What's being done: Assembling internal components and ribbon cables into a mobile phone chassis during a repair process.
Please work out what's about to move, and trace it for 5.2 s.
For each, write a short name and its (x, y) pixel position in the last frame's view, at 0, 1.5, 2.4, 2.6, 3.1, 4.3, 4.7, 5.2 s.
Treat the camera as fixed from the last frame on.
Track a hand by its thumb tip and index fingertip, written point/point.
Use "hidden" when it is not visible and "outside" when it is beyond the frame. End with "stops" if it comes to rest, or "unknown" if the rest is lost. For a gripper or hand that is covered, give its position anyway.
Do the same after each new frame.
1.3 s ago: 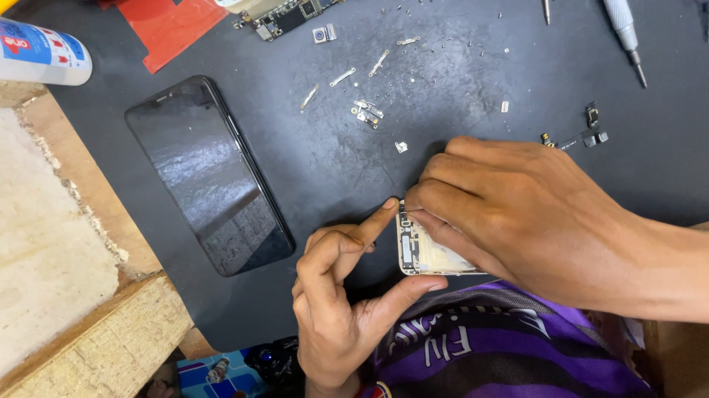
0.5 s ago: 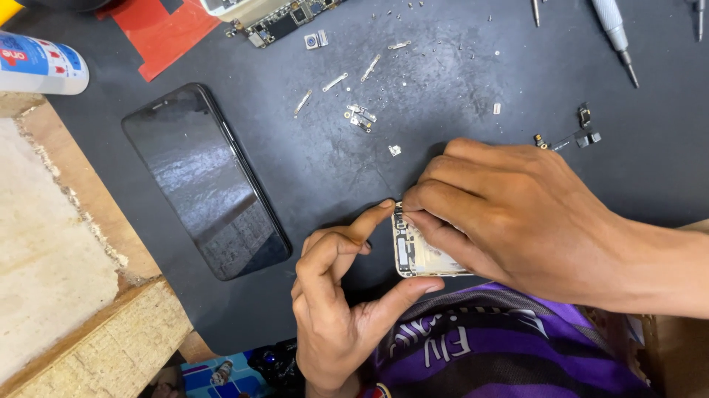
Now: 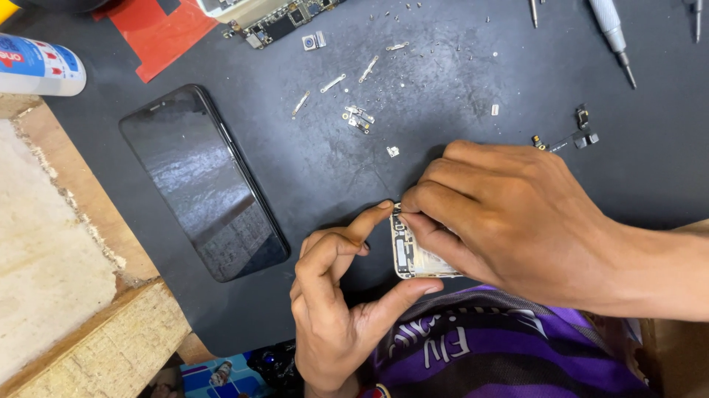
right hand: (404, 207)/(432, 215) (406, 224)/(426, 229) (423, 224)/(432, 214) (436, 217)/(438, 205) (431, 230)/(444, 230) (422, 216)/(414, 208) (416, 212)/(428, 211) (414, 210)/(433, 219)

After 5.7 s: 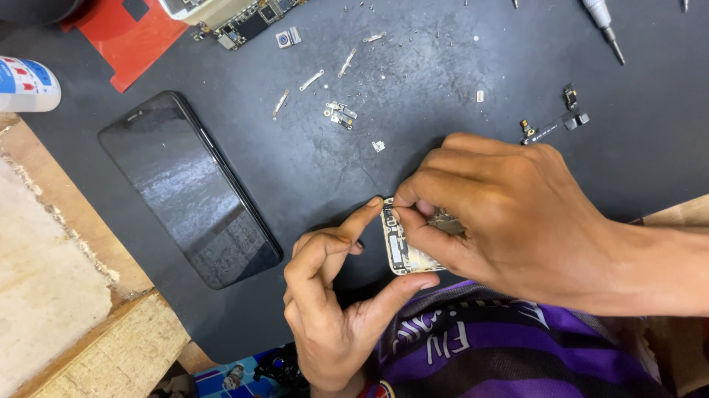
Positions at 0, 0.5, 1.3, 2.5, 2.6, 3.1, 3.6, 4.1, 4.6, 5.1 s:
right hand: (397, 204)/(414, 215) (404, 204)/(418, 224) (394, 221)/(412, 229) (395, 217)/(420, 229) (394, 217)/(419, 229) (392, 232)/(406, 232) (389, 240)/(395, 235) (389, 240)/(389, 235) (405, 240)/(391, 218) (409, 226)/(398, 206)

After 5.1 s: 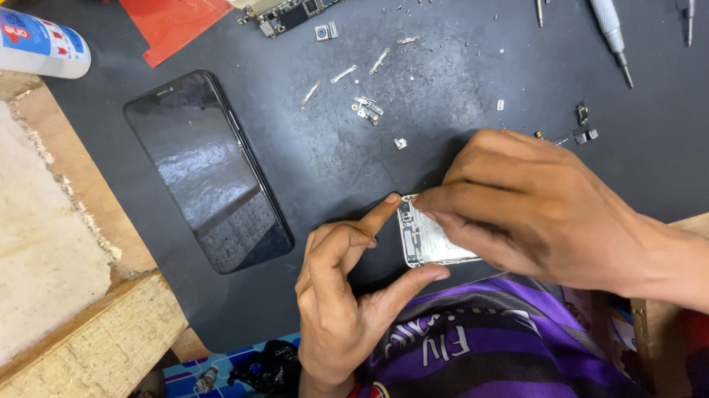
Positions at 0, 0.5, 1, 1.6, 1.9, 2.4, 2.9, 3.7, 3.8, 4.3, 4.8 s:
silver phone chassis: (476, 224) (475, 222) (474, 224) (474, 224) (473, 224) (471, 220) (469, 219) (460, 225) stops
black flex ribbon cable: (567, 138) (567, 138) (567, 138) (567, 138) (567, 138) (567, 138) (567, 138) (567, 138) (568, 139) (575, 145) (581, 151)
left hand: (445, 275)/(365, 248) (444, 268)/(372, 244) (443, 267)/(372, 245) (444, 265)/(371, 245) (445, 266)/(372, 243) (438, 257)/(375, 243) (403, 239)/(365, 214) (414, 214)/(397, 202) (430, 214)/(406, 201) (445, 214)/(409, 200) (452, 215)/(413, 197)
right hand: (429, 221)/(419, 202) (438, 229)/(426, 213) (441, 202)/(417, 211) (440, 197)/(414, 209) (432, 215)/(416, 211) (414, 228)/(421, 202) (484, 242)/(486, 188) (533, 210)/(527, 176) (523, 196)/(513, 164) (529, 181)/(523, 150) (613, 173)/(615, 144)

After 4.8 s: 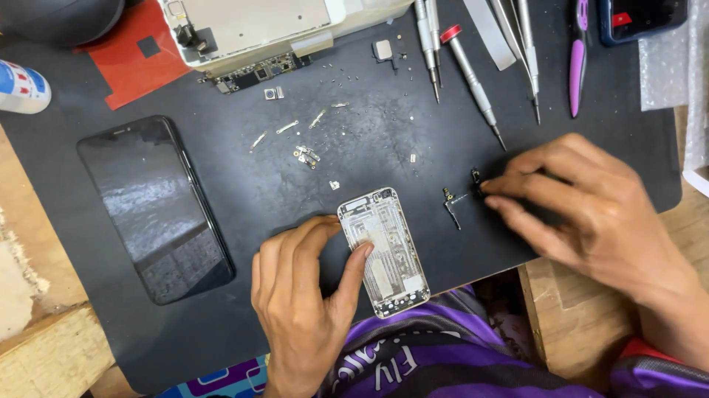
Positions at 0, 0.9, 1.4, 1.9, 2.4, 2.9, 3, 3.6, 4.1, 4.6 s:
black flex ribbon cable: (465, 196) (386, 279) (375, 260) (381, 267) (380, 255) (367, 231) (367, 225) (363, 214) stops
left hand: (369, 244)/(338, 228) (399, 316)/(379, 288) (364, 269)/(361, 271) (380, 276)/(380, 288) (391, 278)/(377, 250) (368, 245)/(357, 234) (363, 237)/(358, 231) (361, 230)/(355, 228) stops
right hand: (489, 213)/(488, 191) (402, 311)/(418, 296) (400, 263)/(411, 260) (418, 278)/(409, 269) (412, 250)/(406, 248) (391, 228)/(388, 222) (390, 225)/(386, 220) (395, 219)/(378, 214) stops

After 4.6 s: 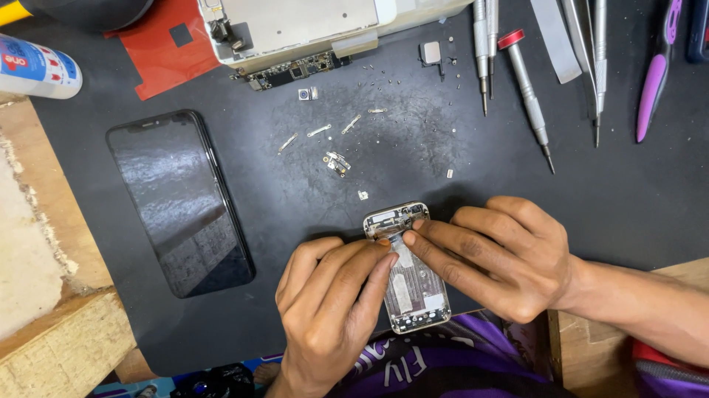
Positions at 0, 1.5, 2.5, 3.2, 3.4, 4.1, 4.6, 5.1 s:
left hand: (393, 250)/(384, 250) (394, 249)/(388, 245) (394, 246)/(388, 241) (394, 245)/(390, 240) (393, 244)/(389, 239) (396, 243)/(392, 238) (395, 244)/(391, 238) (392, 243)/(390, 231)
right hand: (427, 245)/(410, 234) (426, 245)/(413, 234) (415, 243)/(415, 235) (415, 245)/(415, 237) (412, 247)/(414, 236) (411, 246)/(413, 235) (412, 241)/(414, 234) (411, 240)/(411, 235)

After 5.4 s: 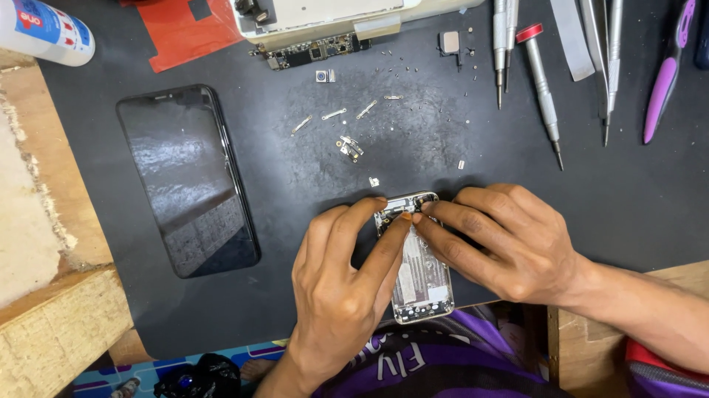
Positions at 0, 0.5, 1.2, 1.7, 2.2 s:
left hand: (397, 225)/(404, 212) (399, 221)/(399, 216) (398, 225)/(394, 220) (395, 226)/(389, 215) (396, 228)/(406, 219)
right hand: (421, 226)/(422, 222) (438, 218)/(436, 204) (430, 214)/(433, 201) (428, 210)/(435, 202) (430, 221)/(431, 207)

